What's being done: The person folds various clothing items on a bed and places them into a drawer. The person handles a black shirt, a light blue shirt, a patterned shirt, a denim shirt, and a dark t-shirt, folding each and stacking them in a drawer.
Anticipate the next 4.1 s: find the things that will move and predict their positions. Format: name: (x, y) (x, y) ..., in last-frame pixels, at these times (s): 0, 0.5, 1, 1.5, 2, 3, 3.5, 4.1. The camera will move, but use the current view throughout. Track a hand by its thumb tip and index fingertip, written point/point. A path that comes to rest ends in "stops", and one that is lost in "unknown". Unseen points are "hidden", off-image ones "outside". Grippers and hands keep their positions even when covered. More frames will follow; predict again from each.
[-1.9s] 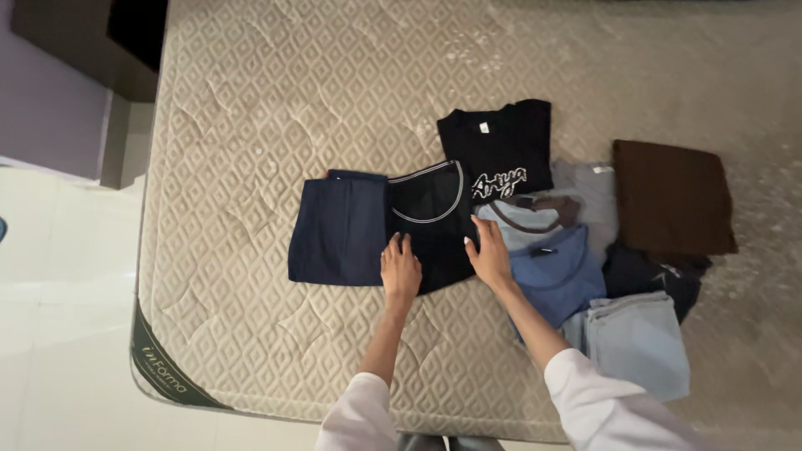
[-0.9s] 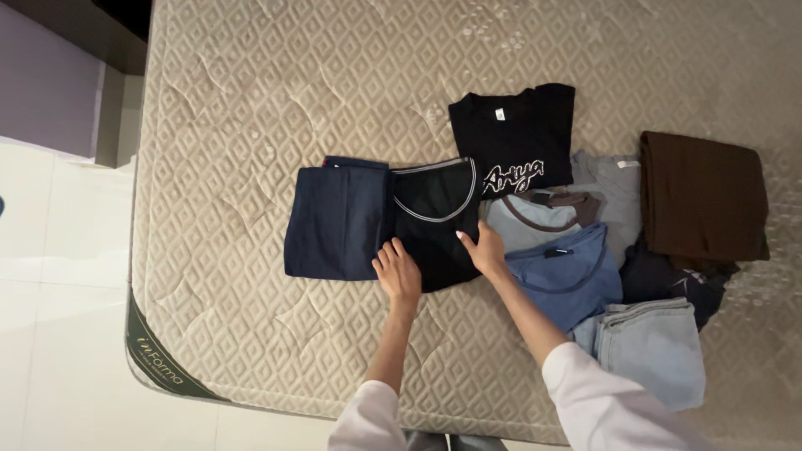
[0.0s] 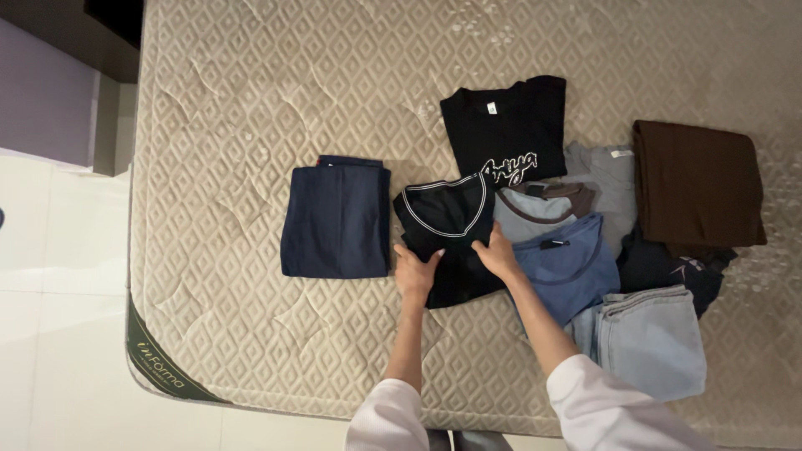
black shirt with white neckline trim: (450, 243) (456, 256) (477, 304) (464, 381) outside outside outside outside
left hand: (439, 253)/(399, 250) (423, 259)/(417, 253) (431, 302)/(416, 290) (410, 406)/(362, 374) outside outside outside outside
right hand: (474, 241)/(488, 218) (482, 255)/(498, 227) (511, 296)/(537, 257) (508, 362)/(538, 298) outside/(397, 417) outside outside outside

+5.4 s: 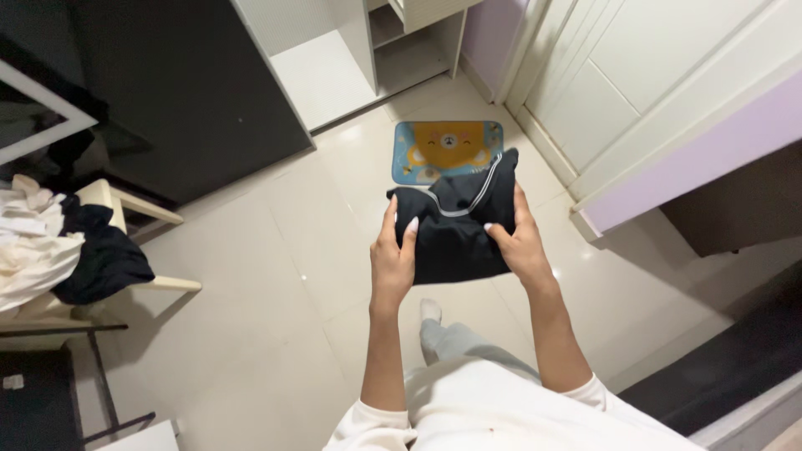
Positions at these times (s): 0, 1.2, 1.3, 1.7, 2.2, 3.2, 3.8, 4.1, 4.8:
black shirt with white neckline trim: (454, 225) outside outside outside outside outside stops
left hand: (413, 221)/(393, 196) outside outside outside outside outside outside outside outside
right hand: (488, 224)/(510, 173) outside outside outside outside outside outside outside outside

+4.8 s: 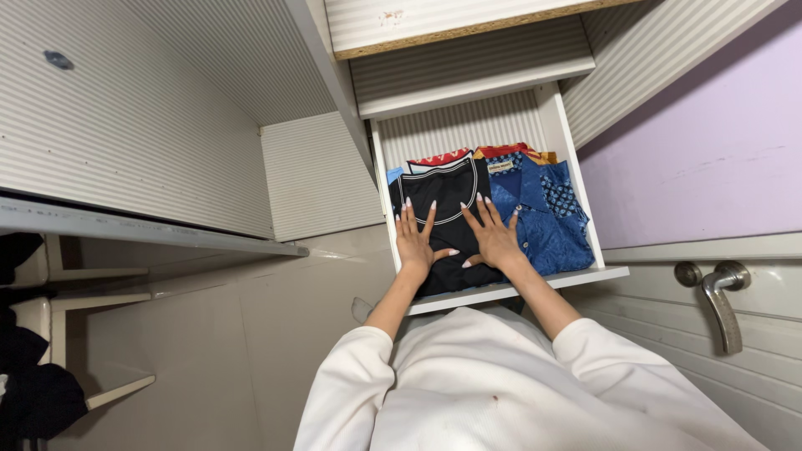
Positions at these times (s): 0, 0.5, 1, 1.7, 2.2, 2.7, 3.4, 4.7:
left hand: (456, 252)/(432, 203) (449, 261)/(436, 191) (449, 277)/(443, 209) (429, 278)/(436, 207) (453, 253)/(447, 213) (431, 248)/(437, 212) (408, 338)/(437, 311) outside
right hand: (466, 269)/(463, 204) (469, 260)/(455, 190) (467, 277)/(454, 212) (470, 274)/(459, 204) (459, 245)/(465, 210) (440, 242)/(455, 212) (417, 344)/(456, 328) outside

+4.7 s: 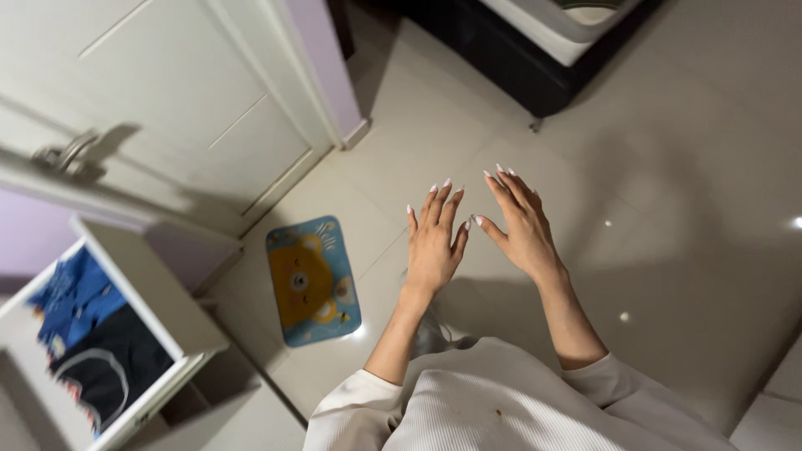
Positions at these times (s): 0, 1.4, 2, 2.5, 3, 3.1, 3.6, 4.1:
left hand: (467, 225)/(459, 190) (730, 41)/(741, 12) outside outside outside outside outside outside
right hand: (476, 218)/(490, 174) (745, 43)/(781, 16) outside outside outside outside outside outside

